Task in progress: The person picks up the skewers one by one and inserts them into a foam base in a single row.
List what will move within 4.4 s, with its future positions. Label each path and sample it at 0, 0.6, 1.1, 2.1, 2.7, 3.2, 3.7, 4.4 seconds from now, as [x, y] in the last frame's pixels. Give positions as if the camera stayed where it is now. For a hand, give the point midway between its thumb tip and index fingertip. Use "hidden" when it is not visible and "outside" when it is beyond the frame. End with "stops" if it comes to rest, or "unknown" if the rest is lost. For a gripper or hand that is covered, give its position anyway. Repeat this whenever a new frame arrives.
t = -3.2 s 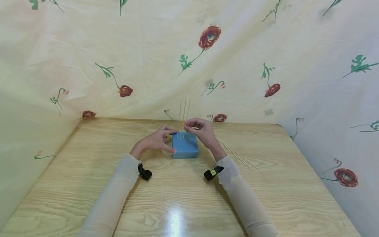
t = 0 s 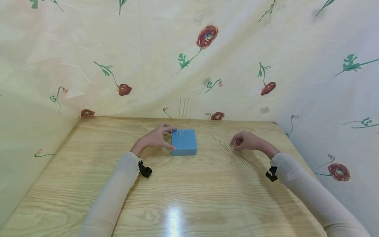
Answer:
thin wooden skewer: [232, 148] [232, 148] [232, 148] [232, 147] [231, 146] [224, 133] [210, 125] [197, 117]
right hand: [239, 148] [239, 150] [239, 149] [240, 149] [240, 148] [231, 135] [216, 125] [203, 119]

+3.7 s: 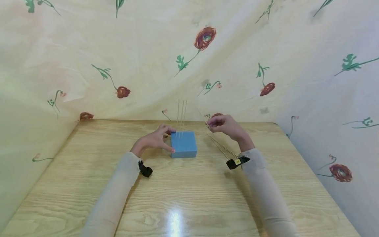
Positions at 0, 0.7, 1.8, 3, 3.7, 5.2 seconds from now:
thin wooden skewer: [209, 127] [197, 118] [192, 113] [189, 116] stops
right hand: [215, 127] [203, 121] [197, 116] [194, 118] stops

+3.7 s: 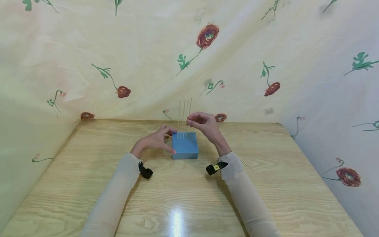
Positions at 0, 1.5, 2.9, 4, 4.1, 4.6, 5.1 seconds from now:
right hand: [194, 120] [194, 122] [216, 130] [235, 149] [235, 149] [235, 148] [239, 149]

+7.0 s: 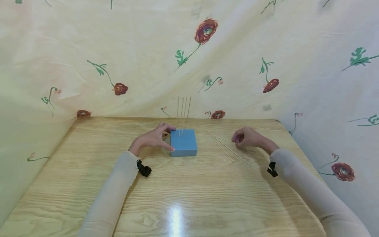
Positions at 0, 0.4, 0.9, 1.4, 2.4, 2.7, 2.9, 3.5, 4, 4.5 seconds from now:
thin wooden skewer: [233, 143] [234, 143] [229, 134] [218, 126] [195, 113] [193, 114] stops
right hand: [242, 144] [243, 145] [238, 136] [223, 126] [199, 118] stops

